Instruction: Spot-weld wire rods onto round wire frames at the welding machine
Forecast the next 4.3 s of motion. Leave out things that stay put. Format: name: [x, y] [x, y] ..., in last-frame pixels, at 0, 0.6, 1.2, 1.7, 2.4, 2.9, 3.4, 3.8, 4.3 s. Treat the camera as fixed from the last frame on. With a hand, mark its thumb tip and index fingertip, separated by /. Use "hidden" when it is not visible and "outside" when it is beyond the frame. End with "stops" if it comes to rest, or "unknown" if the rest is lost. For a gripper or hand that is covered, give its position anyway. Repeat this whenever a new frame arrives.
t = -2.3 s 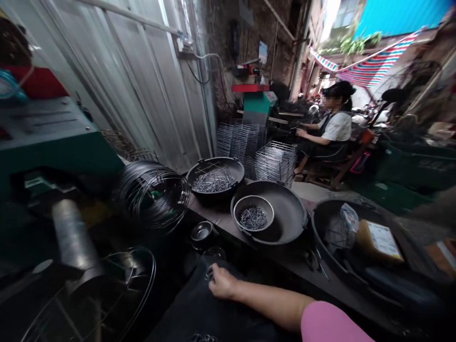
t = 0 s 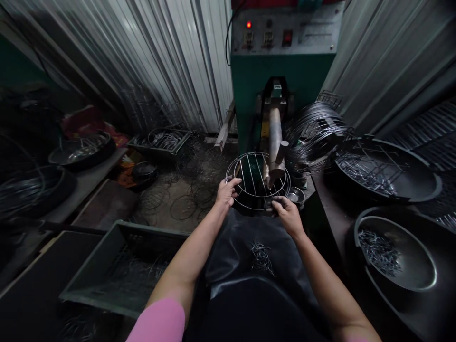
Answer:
left hand: [241, 180]/[233, 179] [241, 178]/[234, 180] [239, 174]/[232, 180] [240, 181]/[232, 186] [246, 179]/[236, 183] [246, 179]/[236, 184] [246, 179]/[237, 185] [244, 180]/[238, 186] [220, 199]/[228, 204]
right hand: [272, 201]/[272, 202] [272, 199]/[271, 199] [281, 199]/[280, 198] [258, 203]/[257, 202] [268, 199]/[265, 199] [269, 197]/[267, 198] [270, 198]/[268, 195] [285, 236]/[285, 232] [277, 259]/[274, 252]

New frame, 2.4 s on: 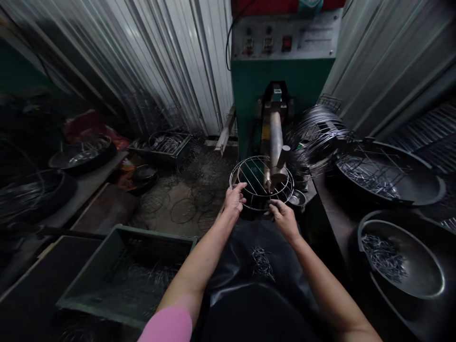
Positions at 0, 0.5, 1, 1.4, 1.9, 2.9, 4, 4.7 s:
left hand: [247, 183]/[237, 187] [247, 183]/[237, 188] [247, 182]/[238, 189] [245, 184]/[239, 190] [221, 204]/[229, 207] [232, 222]/[230, 220] [235, 225]/[231, 221] [226, 201]/[223, 201]
right hand: [269, 204]/[267, 203] [271, 202]/[268, 202] [272, 202]/[270, 199] [287, 241]/[287, 237] [279, 264]/[276, 257] [273, 261]/[270, 258] [283, 267]/[282, 266] [292, 265]/[286, 265]

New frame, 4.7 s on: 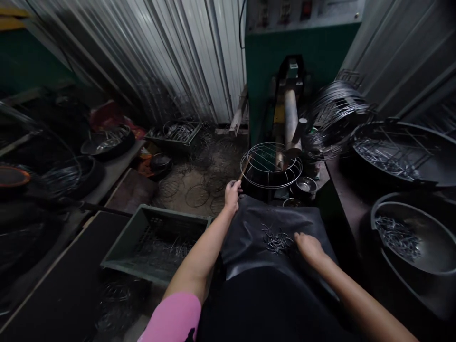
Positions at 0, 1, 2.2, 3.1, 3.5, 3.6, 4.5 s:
left hand: [240, 180]/[237, 182] [254, 163]/[247, 167] [259, 165]/[249, 164] [260, 162]/[250, 167] stops
right hand: [302, 241]/[296, 241] [310, 234]/[310, 233] [285, 181]/[285, 183] [286, 178]/[285, 179] [305, 190]/[300, 187] [305, 204]/[301, 201] [300, 192]/[296, 189]

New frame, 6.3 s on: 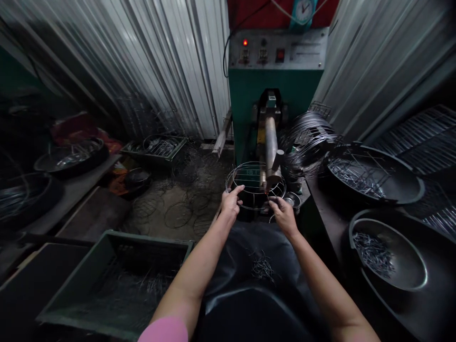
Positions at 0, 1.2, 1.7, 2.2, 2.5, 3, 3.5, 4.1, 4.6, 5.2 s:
right hand: [272, 202]/[270, 200] [282, 219]/[285, 220] [280, 221]/[285, 221] [278, 239]/[275, 238] [278, 256]/[276, 247] [277, 253]/[279, 253] [278, 252]/[279, 250] [275, 256]/[275, 258] [270, 206]/[269, 206] [267, 204]/[265, 205]

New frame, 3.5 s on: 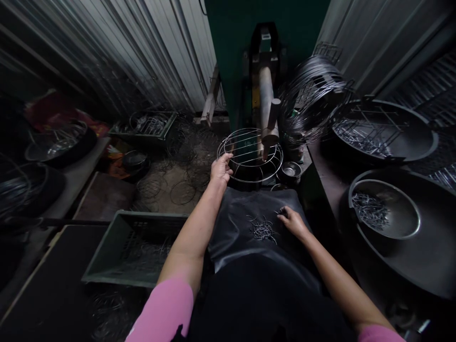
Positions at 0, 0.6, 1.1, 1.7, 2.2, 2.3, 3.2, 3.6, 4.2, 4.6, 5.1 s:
left hand: [232, 155]/[224, 160] [232, 152]/[224, 157] [234, 152]/[225, 156] [233, 152]/[224, 154] [235, 152]/[226, 155] [235, 151]/[226, 155] [233, 155]/[226, 162] [231, 153]/[224, 158] [236, 154]/[226, 159] [235, 152]/[226, 159] [227, 146]/[225, 157]
right hand: [279, 216]/[280, 215] [275, 219]/[276, 221] [269, 173]/[267, 173] [265, 171]/[264, 172] [267, 168]/[266, 170] [267, 167]/[266, 169] [289, 208]/[287, 205] [278, 184]/[273, 181] [265, 170]/[263, 171] [266, 166]/[263, 168] [275, 179]/[273, 175]

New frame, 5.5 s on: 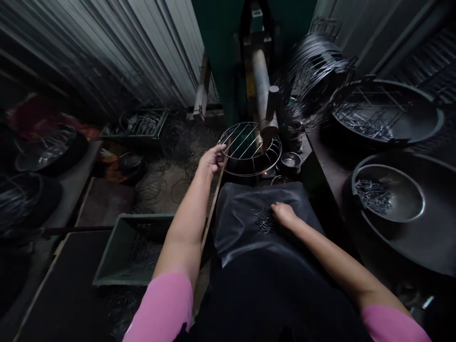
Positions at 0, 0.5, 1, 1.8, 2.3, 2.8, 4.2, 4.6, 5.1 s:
left hand: [226, 144]/[220, 149] [224, 153]/[216, 158] [226, 153]/[217, 157] stops
right hand: [275, 213]/[272, 212] [291, 219]/[285, 216] [284, 171]/[279, 170] [278, 159]/[275, 159] [269, 163]/[267, 164] [268, 158]/[265, 160] [282, 222]/[269, 219] [286, 222]/[273, 211] [271, 227]/[270, 223]

